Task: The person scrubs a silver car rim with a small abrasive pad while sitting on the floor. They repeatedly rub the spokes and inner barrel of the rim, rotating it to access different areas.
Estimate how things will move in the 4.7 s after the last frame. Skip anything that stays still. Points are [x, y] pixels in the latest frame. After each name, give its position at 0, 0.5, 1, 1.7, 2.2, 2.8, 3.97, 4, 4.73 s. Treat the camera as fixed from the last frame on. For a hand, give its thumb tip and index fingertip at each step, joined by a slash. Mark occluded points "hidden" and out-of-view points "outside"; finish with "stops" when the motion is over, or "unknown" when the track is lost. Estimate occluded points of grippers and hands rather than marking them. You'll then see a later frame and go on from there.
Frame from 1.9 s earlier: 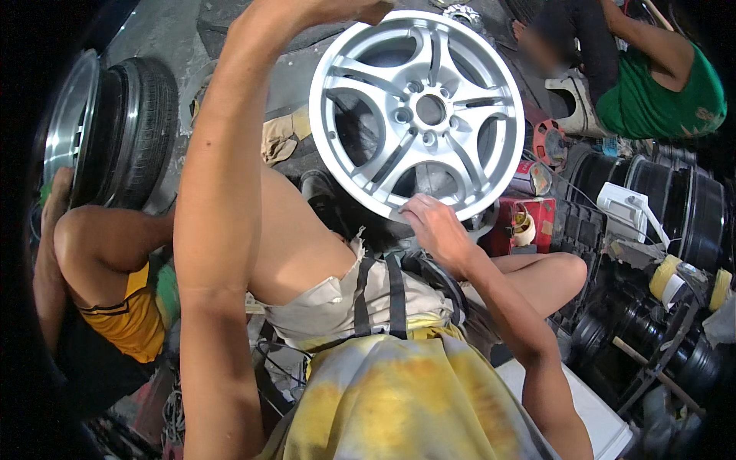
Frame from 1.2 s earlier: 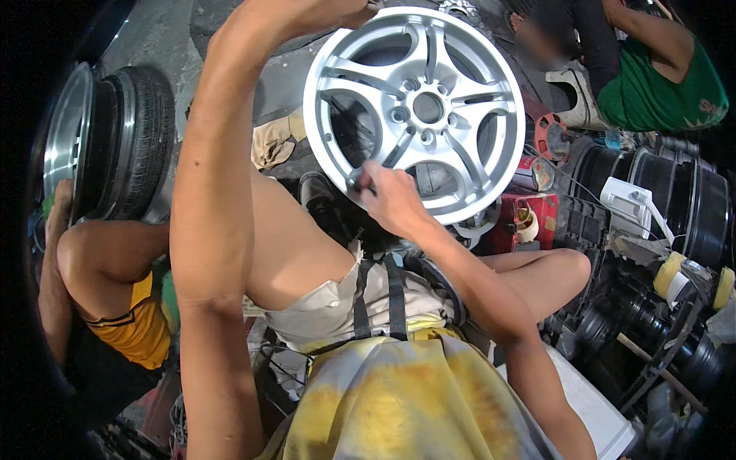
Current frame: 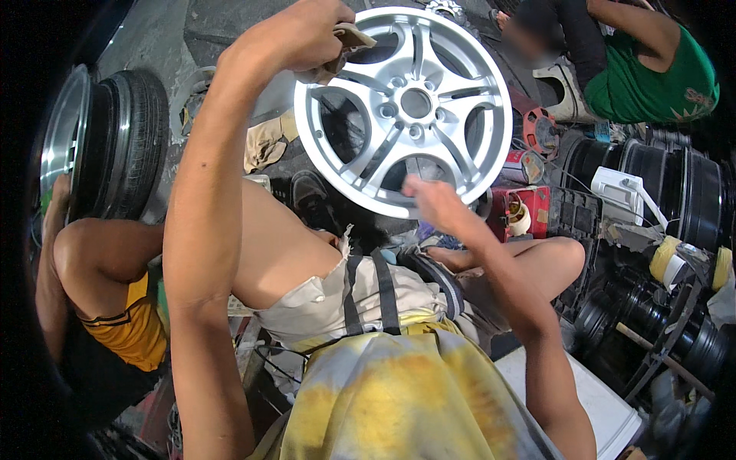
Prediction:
small beige rag: [344, 45] [360, 47] [356, 51] [392, 97] [409, 122] [414, 193] [478, 184] [459, 192] [387, 39]
small gray abrasive pad: [409, 190] [388, 192] [438, 196] [431, 199] [403, 189] hidden [509, 174] [503, 174] [457, 183]
right hand: [422, 193]/[414, 189] [406, 195]/[399, 192] [441, 196]/[439, 194] [441, 205]/[438, 200] [410, 192]/[411, 186] [518, 183]/[514, 178] [514, 179]/[512, 171] [509, 181]/[507, 173] [462, 197]/[464, 193]

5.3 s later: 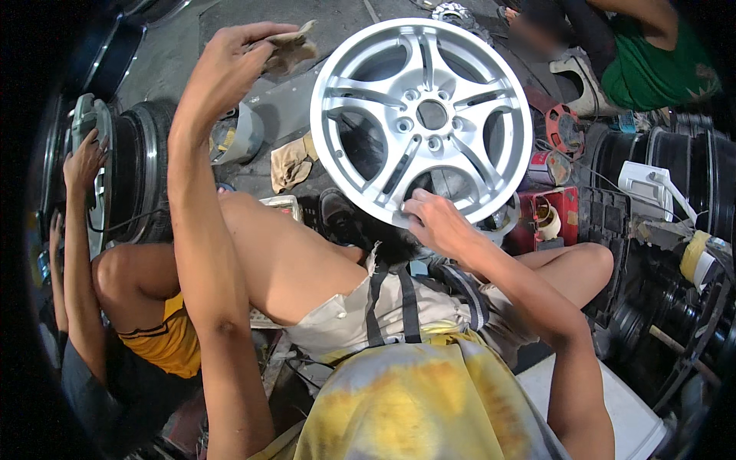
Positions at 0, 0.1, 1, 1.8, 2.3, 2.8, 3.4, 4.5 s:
small beige rag: [289, 51] [279, 58] [283, 55] [277, 60] [292, 60] [296, 58] [295, 60] [286, 66]
small gray abrasive pad: [404, 216] [400, 215] [345, 163] [342, 137] [340, 141] [332, 123] stops
left hand: [267, 46]/[291, 32] [253, 57]/[279, 42] [253, 56]/[285, 40] [253, 64]/[282, 47] [261, 62]/[293, 44] [265, 63]/[296, 46] [263, 67]/[295, 50] [259, 69]/[288, 53]
right hand: [417, 221]/[411, 213] [411, 220]/[406, 211] [356, 181]/[356, 168] [351, 150]/[350, 141] [351, 153]/[348, 146] [339, 134]/[338, 125] [338, 120]/[339, 122] [338, 129]/[339, 120]

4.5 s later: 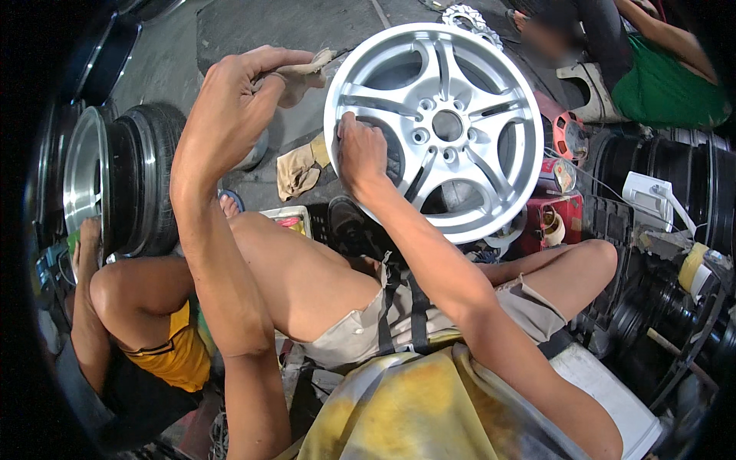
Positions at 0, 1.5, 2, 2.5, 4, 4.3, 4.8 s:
small beige rag: [300, 78] [306, 99] [360, 120] [348, 135] [391, 205] [397, 208] [363, 185]
small gray abrasive pad: [340, 127] [341, 139] [369, 202] [357, 179] [484, 211] [481, 207] [486, 201]
left hand: [271, 82]/[302, 63] [288, 93]/[310, 84] [339, 126]/[353, 116] [330, 150]/[340, 135] [374, 223]/[388, 210] [389, 231]/[391, 217] [350, 192]/[357, 181]
right hand: [347, 138]/[347, 129] [348, 155]/[347, 146] [379, 206]/[376, 198] [364, 191]/[361, 189] [495, 215]/[487, 201] [495, 211]/[485, 198] [501, 203]/[495, 191]

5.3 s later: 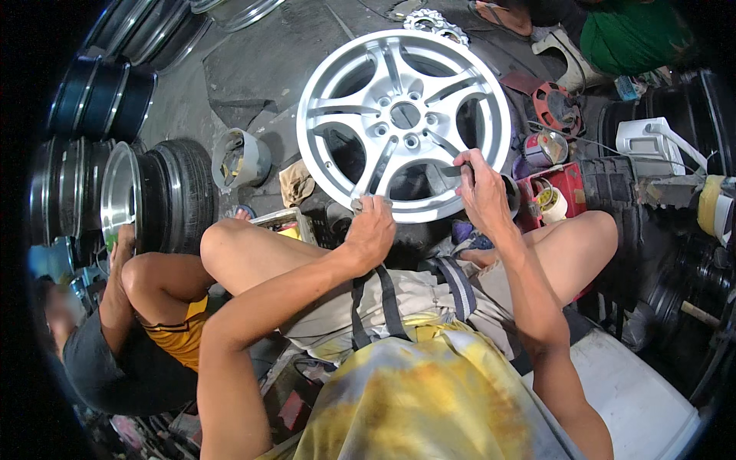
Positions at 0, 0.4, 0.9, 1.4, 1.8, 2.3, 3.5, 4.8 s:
small beige rag: [360, 205] [337, 121] hidden hidden hidden [346, 132] [383, 80] [421, 149]
small gray abrasive pad: [453, 171] [443, 176] [398, 154] [386, 199] [385, 191] [495, 194] [445, 197] [442, 159]
left hand: [382, 224]/[385, 210] [347, 124]/[337, 127] [341, 112]/[343, 110] [348, 108]/[350, 103] [353, 106]/[356, 106] [346, 114]/[351, 108] [384, 87]/[377, 78] [413, 163]/[414, 150]
right hand: [466, 171]/[462, 163] [448, 176]/[445, 168] [396, 158]/[397, 156] [393, 195]/[399, 193] [398, 193]/[394, 189] [503, 178]/[499, 186] [440, 186]/[440, 178] [454, 160]/[447, 157]

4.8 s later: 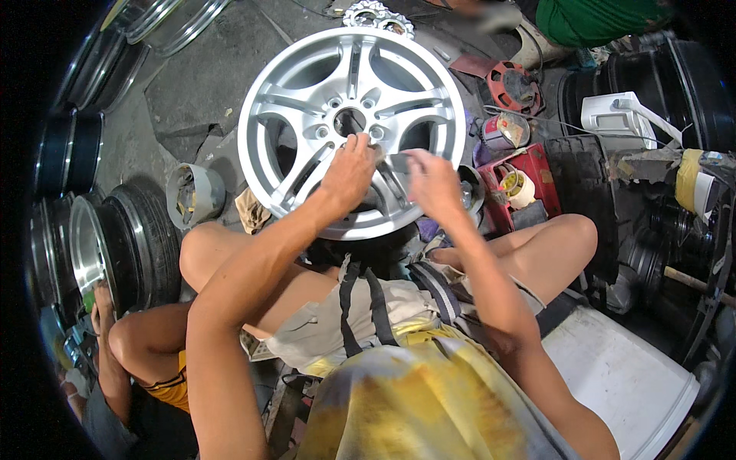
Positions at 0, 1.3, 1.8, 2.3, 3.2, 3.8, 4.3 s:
small beige rag: [375, 154] [346, 132] [325, 103] [326, 109] [331, 107] [333, 111] [336, 111]
small gray abrasive pad: [398, 162] [448, 193] [422, 211] [414, 202] [419, 199] [418, 201] [410, 191]
left hand: [368, 170]/[368, 156] [334, 141]/[340, 137] [298, 107]/[307, 96] [304, 113]/[310, 103] [309, 113]/[313, 104] [315, 117]/[313, 106] [311, 116]/[319, 106]
right hand: [411, 161]/[404, 158] [444, 206]/[458, 199] [431, 232]/[421, 212] [413, 206]/[418, 205] [420, 198]/[423, 202] [415, 198]/[419, 199] [402, 183]/[408, 187]

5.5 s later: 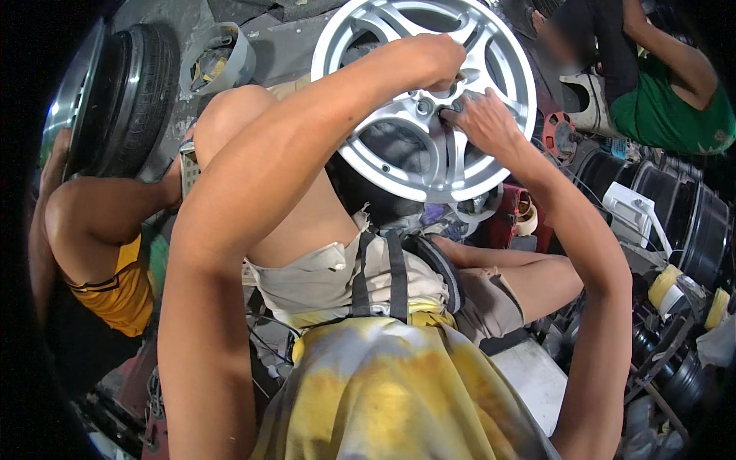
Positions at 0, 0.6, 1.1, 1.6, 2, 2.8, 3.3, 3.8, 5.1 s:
small beige rag: [455, 80] [449, 113] [435, 106] [420, 100] [428, 94] [441, 181] [369, 161] [394, 156] [382, 161]
small gray abrasive pad: [453, 109] [453, 174] [469, 179] [455, 188] [426, 108] [495, 154] [462, 164] [488, 136] [486, 142]
left hand: [419, 77]/[429, 71] [430, 113]/[436, 108] [431, 154]/[430, 147] [408, 96]/[413, 96] [415, 85]/[420, 87] [418, 200]/[422, 194] [383, 196]/[387, 188] [408, 189]/[409, 183] [409, 185]/[406, 185]
right hand: [460, 130]/[453, 124] [467, 173]/[457, 170] [472, 190]/[469, 185] [456, 179]/[454, 172] [429, 115]/[423, 120] [487, 170]/[491, 174] [475, 171]/[480, 172] [480, 156]/[490, 161] [483, 159]/[483, 160]

